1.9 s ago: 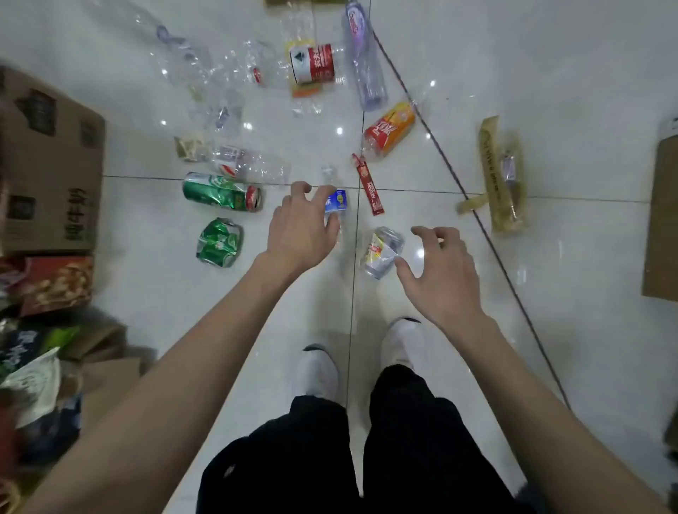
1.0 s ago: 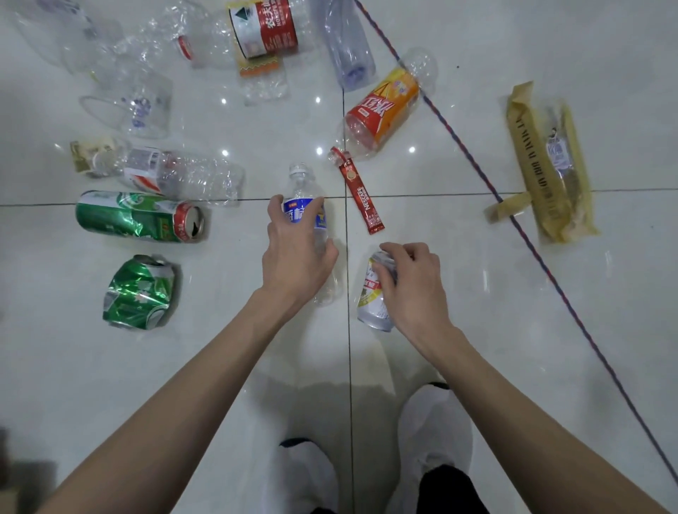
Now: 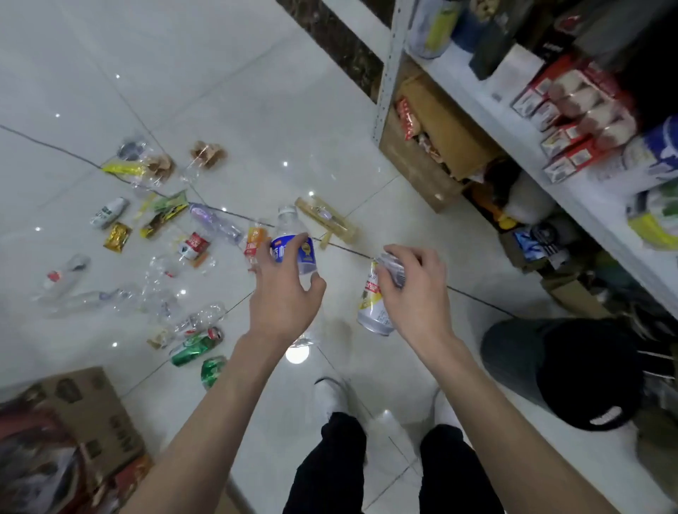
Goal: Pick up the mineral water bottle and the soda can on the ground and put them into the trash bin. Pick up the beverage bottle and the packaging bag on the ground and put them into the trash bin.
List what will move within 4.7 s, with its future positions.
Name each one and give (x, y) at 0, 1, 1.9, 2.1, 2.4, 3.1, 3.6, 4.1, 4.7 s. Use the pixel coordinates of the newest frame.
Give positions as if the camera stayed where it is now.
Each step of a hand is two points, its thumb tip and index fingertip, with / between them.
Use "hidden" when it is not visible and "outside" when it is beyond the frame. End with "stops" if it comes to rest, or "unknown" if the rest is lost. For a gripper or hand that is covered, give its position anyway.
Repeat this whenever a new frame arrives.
small water bottle with blue label: (293, 260) (603, 375) (592, 358) hidden hidden hidden hidden hidden hidden
silver soda can: (380, 295) (603, 403) hidden hidden hidden hidden hidden hidden hidden
beverage bottle with orange label: (255, 242) (255, 242) (255, 242) (255, 242) (255, 242) (255, 242) (255, 242) (261, 221) (269, 153)
long tan packaging bag: (326, 219) (326, 219) (326, 219) (326, 219) (326, 219) (326, 219) (326, 219) (331, 216) (358, 178)
left hand: (317, 275)/(305, 233) (603, 392)/(608, 355) (560, 339)/(553, 316) (501, 317)/(490, 293) (370, 283)/(359, 260) (255, 230)/(240, 218) (267, 229)/(251, 215) (267, 224)/(253, 205) (277, 158)/(259, 113)
right hand: (382, 267)/(385, 247) (612, 392)/(621, 383) (586, 351)/(593, 339) (534, 327)/(542, 312) (425, 283)/(435, 262) (317, 223)/(323, 201) (311, 219)/(316, 200) (316, 217)/(317, 200) (338, 166)/(354, 138)

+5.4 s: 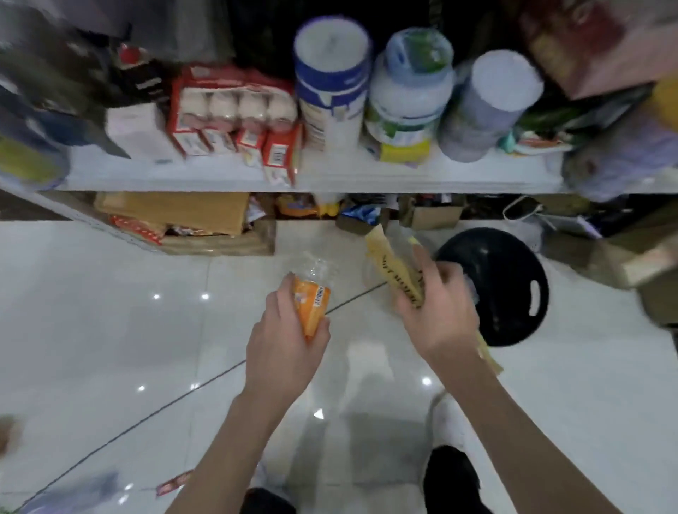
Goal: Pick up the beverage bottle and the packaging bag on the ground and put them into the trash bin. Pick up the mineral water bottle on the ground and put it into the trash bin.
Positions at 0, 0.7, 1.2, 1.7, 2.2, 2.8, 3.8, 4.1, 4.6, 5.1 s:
beverage bottle with orange label: (310, 304) (462, 292) (453, 284) stops
long tan packaging bag: (415, 288) (510, 298) (474, 296) stops
water bottle with red and white label: outside outside outside outside outside outside outside outside outside (346, 399)
purple-tinted Ganten water bottle: (72, 495) (72, 495) (72, 495) (72, 495) (72, 495) (72, 495) outside outside outside (448, 323)
left hand: (328, 314)/(292, 270) (508, 278)/(471, 254) (448, 288)/(433, 273) (259, 409)/(236, 394) outside outside outside outside outside (377, 408)/(319, 371)
right hand: (398, 288)/(420, 244) (548, 272)/(566, 252) (495, 278)/(505, 255) (325, 346)/(325, 313) outside/(7, 504) outside/(12, 504) outside outside outside (455, 380)/(482, 308)

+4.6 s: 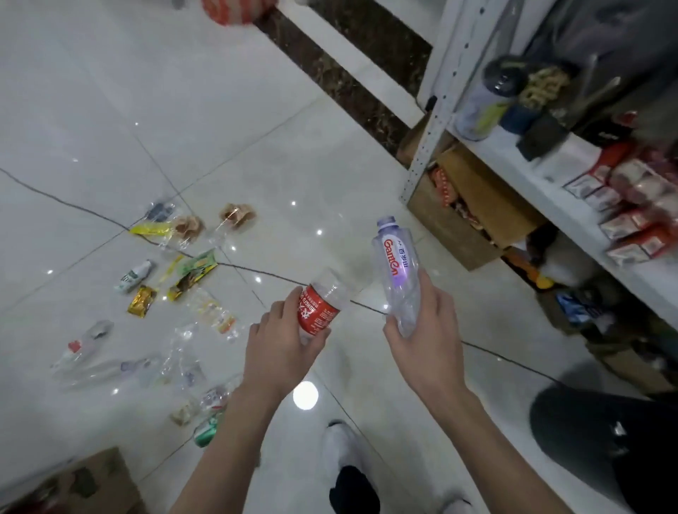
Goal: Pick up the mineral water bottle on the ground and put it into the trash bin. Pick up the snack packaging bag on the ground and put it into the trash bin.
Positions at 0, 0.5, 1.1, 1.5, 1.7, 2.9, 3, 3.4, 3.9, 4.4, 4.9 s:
water bottle with red and white label: (309, 316) (556, 407) (653, 460) (619, 460) (608, 467) stops
purple-tinted Ganten water bottle: (398, 276) (633, 418) (664, 492) (623, 469) (602, 444) stops
left hand: (329, 331)/(299, 289) (629, 459)/(596, 398) outside outside/(661, 438) outside/(668, 447) (382, 476)/(364, 441) (284, 449)/(273, 417) (56, 352)/(54, 340) (110, 245)/(103, 247) (176, 253)/(167, 253) (206, 264)/(196, 253)
right hand: (389, 317)/(426, 269) outside outside outside outside (497, 474)/(510, 431) (403, 430)/(416, 388) (182, 290)/(191, 259) (178, 193)/(183, 175) (215, 222)/(215, 208) (238, 230)/(224, 212)

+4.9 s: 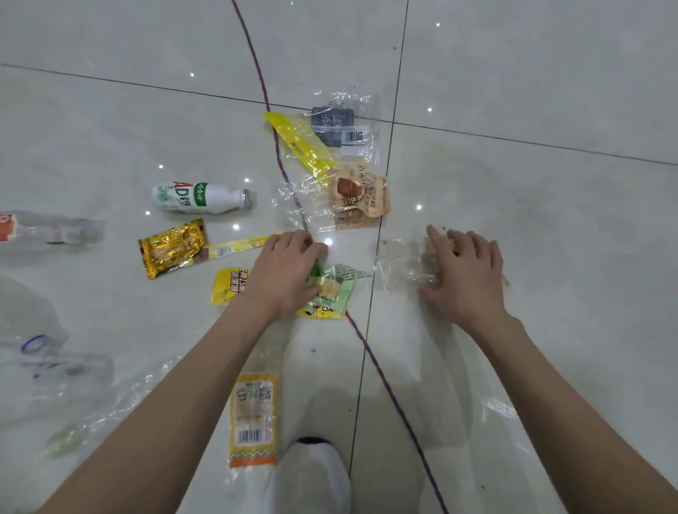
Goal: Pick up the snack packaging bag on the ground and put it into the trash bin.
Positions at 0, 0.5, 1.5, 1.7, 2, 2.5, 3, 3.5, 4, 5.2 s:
left hand: (316, 291)/(318, 255) (316, 281)/(313, 272) unknown
right hand: (427, 286)/(435, 231) (440, 288)/(440, 266) unknown

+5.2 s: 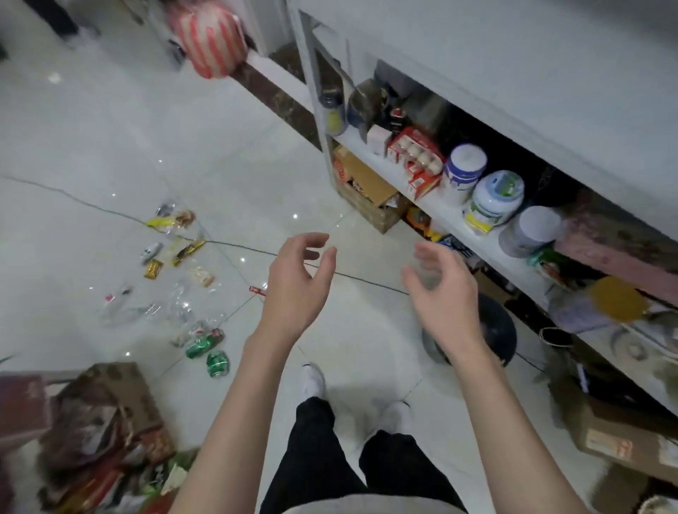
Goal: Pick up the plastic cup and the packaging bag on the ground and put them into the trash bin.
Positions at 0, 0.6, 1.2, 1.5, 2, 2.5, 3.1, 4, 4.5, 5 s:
crumpled clear plastic bottle: hidden hidden (184, 302) (184, 302) (184, 302) (184, 302) (182, 296) (105, 248) outside outside
clear bag with yellow-orange label: (202, 277) (202, 277) (202, 277) (202, 277) (202, 277) (202, 277) (197, 275) (132, 214) (27, 100) (34, 95)
left hand: (331, 248)/(329, 237) outside outside outside (105, 282)/(103, 284) (171, 292)/(159, 292) (180, 293)/(166, 288) (101, 235)/(81, 238) outside outside
right hand: (404, 268)/(413, 245) (100, 262)/(106, 236) (31, 214)/(29, 197) (57, 202)/(57, 191) (136, 249)/(135, 242) (184, 274)/(184, 266) (194, 283)/(192, 268) (122, 222)/(126, 199) (6, 111)/(19, 77) (8, 104)/(26, 61)

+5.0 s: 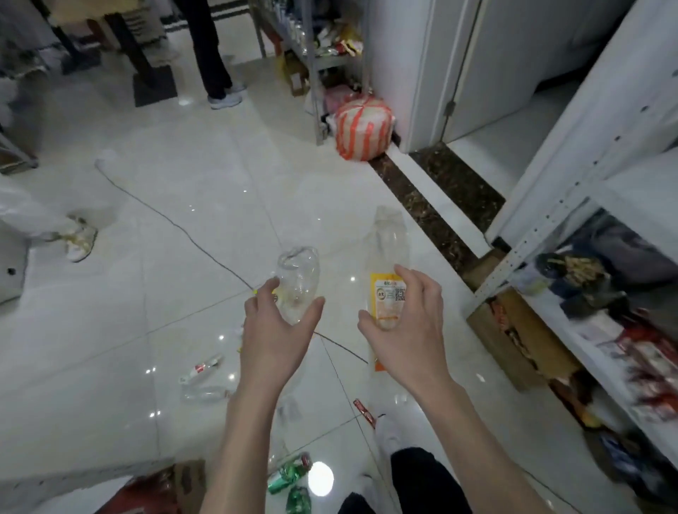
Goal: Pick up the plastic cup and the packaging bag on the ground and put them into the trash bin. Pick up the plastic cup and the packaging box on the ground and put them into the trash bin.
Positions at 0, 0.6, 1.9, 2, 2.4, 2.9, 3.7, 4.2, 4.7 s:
crumpled clear plastic bottle: (296, 286) (617, 478) outside outside outside outside hidden hidden hidden
clear bag with yellow-orange label: (389, 303) outside outside outside outside outside outside outside hidden
left hand: (322, 298)/(280, 277) outside/(615, 458) outside outside outside outside outside outside (333, 488)/(323, 472)
right hand: (363, 312)/(397, 265) outside outside outside outside outside outside outside (375, 484)/(376, 458)

